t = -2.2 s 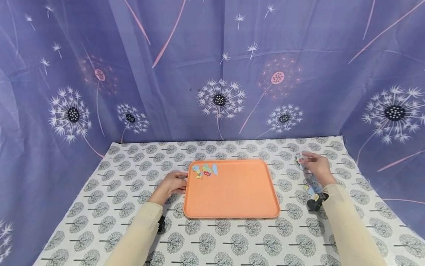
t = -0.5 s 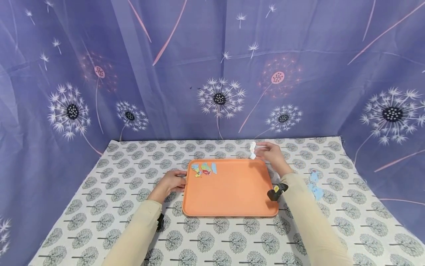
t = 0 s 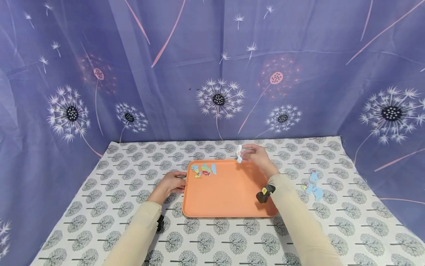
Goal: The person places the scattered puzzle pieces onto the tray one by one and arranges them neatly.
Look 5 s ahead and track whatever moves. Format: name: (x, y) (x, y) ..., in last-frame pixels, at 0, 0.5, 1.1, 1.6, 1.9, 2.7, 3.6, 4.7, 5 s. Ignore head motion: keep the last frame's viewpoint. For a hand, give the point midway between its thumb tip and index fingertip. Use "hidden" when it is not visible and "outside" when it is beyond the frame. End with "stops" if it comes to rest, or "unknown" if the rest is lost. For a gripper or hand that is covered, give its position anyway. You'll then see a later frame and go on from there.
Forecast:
narrow blue puzzle piece with colorful top: (239, 154) (228, 160) (221, 167) (221, 169) stops
right hand: (245, 151) (232, 157) (225, 165) (225, 167) (225, 168) (231, 161) (263, 153) (310, 160) (315, 165)

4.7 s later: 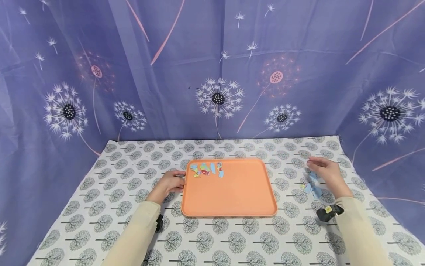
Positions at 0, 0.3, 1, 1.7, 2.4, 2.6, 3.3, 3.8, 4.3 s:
light blue puzzle piece with pink mark: (313, 177) (313, 177) (312, 176) (311, 174) (305, 168) (298, 165) (278, 159) (261, 157) (245, 159)
right hand: (309, 160) (314, 164) (317, 172) (314, 172) (310, 163) (304, 160) (283, 154) (267, 153) (250, 155)

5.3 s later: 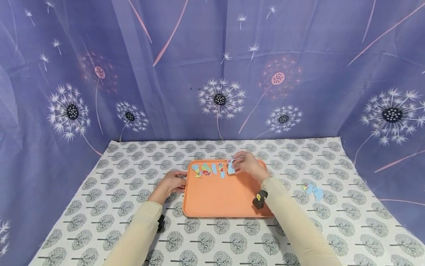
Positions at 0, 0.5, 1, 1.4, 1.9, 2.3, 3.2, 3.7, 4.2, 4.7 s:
right hand: (236, 163) (234, 166) (234, 166) (235, 163) (252, 156) (267, 158) (307, 170) (311, 179) (310, 185) (309, 185)

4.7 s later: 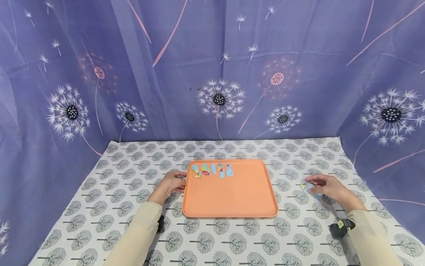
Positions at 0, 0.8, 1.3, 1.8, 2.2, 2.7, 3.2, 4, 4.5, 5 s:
blue puzzle piece with yellow-green tab: (307, 187) (306, 186) (302, 184) (287, 173) (274, 166) (256, 162) (241, 165) (236, 167) stops
right hand: (308, 185) (309, 186) (306, 179) (292, 168) (280, 163) (262, 159) (246, 162) (241, 165) stops

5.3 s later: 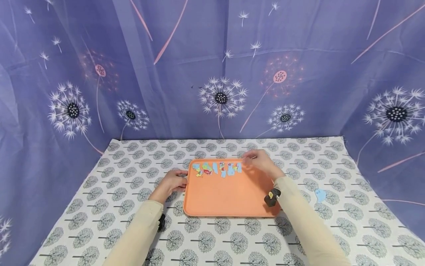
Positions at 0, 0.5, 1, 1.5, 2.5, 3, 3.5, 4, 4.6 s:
plain light blue puzzle piece: (320, 195) (320, 195) (320, 195) (320, 195) (319, 193) (318, 192) (316, 191) (306, 184) (291, 173)
right hand: (247, 158) (269, 156) (295, 161) (316, 174) (320, 190) (320, 190) (318, 187) (309, 180) (294, 168)

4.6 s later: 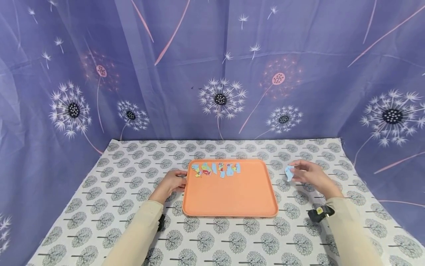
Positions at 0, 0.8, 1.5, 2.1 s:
plain light blue puzzle piece: (290, 173) (264, 161) (246, 165) (246, 167)
right hand: (293, 168) (267, 159) (251, 163) (249, 166)

